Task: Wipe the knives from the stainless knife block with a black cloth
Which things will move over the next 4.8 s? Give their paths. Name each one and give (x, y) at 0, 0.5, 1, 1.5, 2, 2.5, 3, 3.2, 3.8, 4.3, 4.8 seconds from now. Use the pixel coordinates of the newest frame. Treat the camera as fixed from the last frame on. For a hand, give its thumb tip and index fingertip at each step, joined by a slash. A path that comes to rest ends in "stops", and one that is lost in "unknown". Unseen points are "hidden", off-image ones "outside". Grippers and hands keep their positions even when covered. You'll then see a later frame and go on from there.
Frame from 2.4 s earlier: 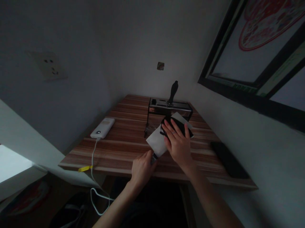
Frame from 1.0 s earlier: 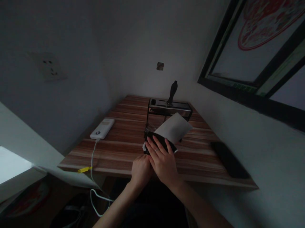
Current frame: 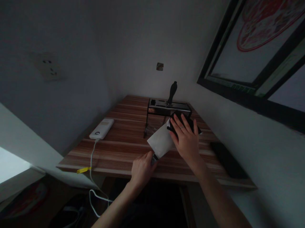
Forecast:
black cloth: (183, 125) (184, 124) (160, 142) (160, 144) (171, 134) (187, 126) (181, 128) (170, 136) (159, 144) (164, 141) (184, 127)
right hand: (170, 131)/(170, 119) (171, 130)/(171, 117) (149, 153)/(145, 141) (148, 155)/(144, 144) (159, 142)/(156, 132) (176, 129)/(174, 118) (169, 136)/(168, 124) (159, 145)/(155, 135) (150, 152)/(145, 145) (155, 149)/(149, 141) (176, 131)/(172, 123)

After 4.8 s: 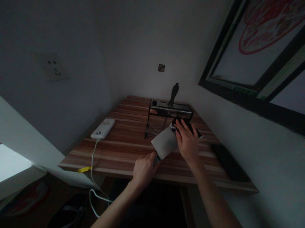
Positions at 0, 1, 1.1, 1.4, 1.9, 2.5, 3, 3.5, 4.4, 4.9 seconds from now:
black cloth: (185, 129) (162, 145) (163, 145) (163, 144) (173, 135) (190, 126) (179, 132) (162, 146) (178, 134) (191, 127)
left hand: (159, 161)/(155, 159) (155, 160)/(155, 160) (154, 161)/(154, 161) (153, 160)/(154, 161) (159, 159)/(156, 157) (159, 161)/(155, 159) (158, 161)/(155, 158) (152, 162)/(154, 162) (159, 161)/(156, 158) (158, 162)/(156, 160)
right hand: (177, 132)/(173, 124) (155, 152)/(149, 145) (154, 153)/(149, 147) (154, 154)/(149, 146) (164, 143)/(159, 135) (182, 128)/(179, 120) (170, 139)/(166, 130) (154, 155)/(148, 147) (169, 141)/(164, 133) (184, 131)/(180, 123)

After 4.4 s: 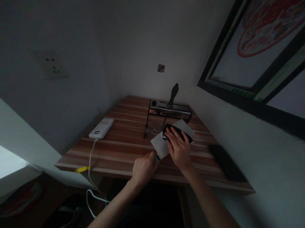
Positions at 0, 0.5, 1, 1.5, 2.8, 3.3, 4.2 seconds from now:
steel cleaver: (169, 140) (170, 140) (169, 140) (170, 140) (171, 140) (173, 142) (180, 124)
black cloth: (177, 134) (191, 127) (185, 130) (161, 148) (184, 136) (196, 134) (191, 143)
left hand: (158, 161)/(155, 158) (157, 162)/(154, 160) (157, 161)/(154, 160) (150, 162)/(151, 166) (158, 162)/(156, 158) (158, 163)/(156, 160) (164, 151)/(162, 158)
right hand: (168, 141)/(164, 134) (183, 131)/(179, 123) (176, 135)/(173, 126) (151, 157)/(146, 150) (171, 150)/(169, 133) (197, 132)/(193, 125) (196, 137)/(191, 135)

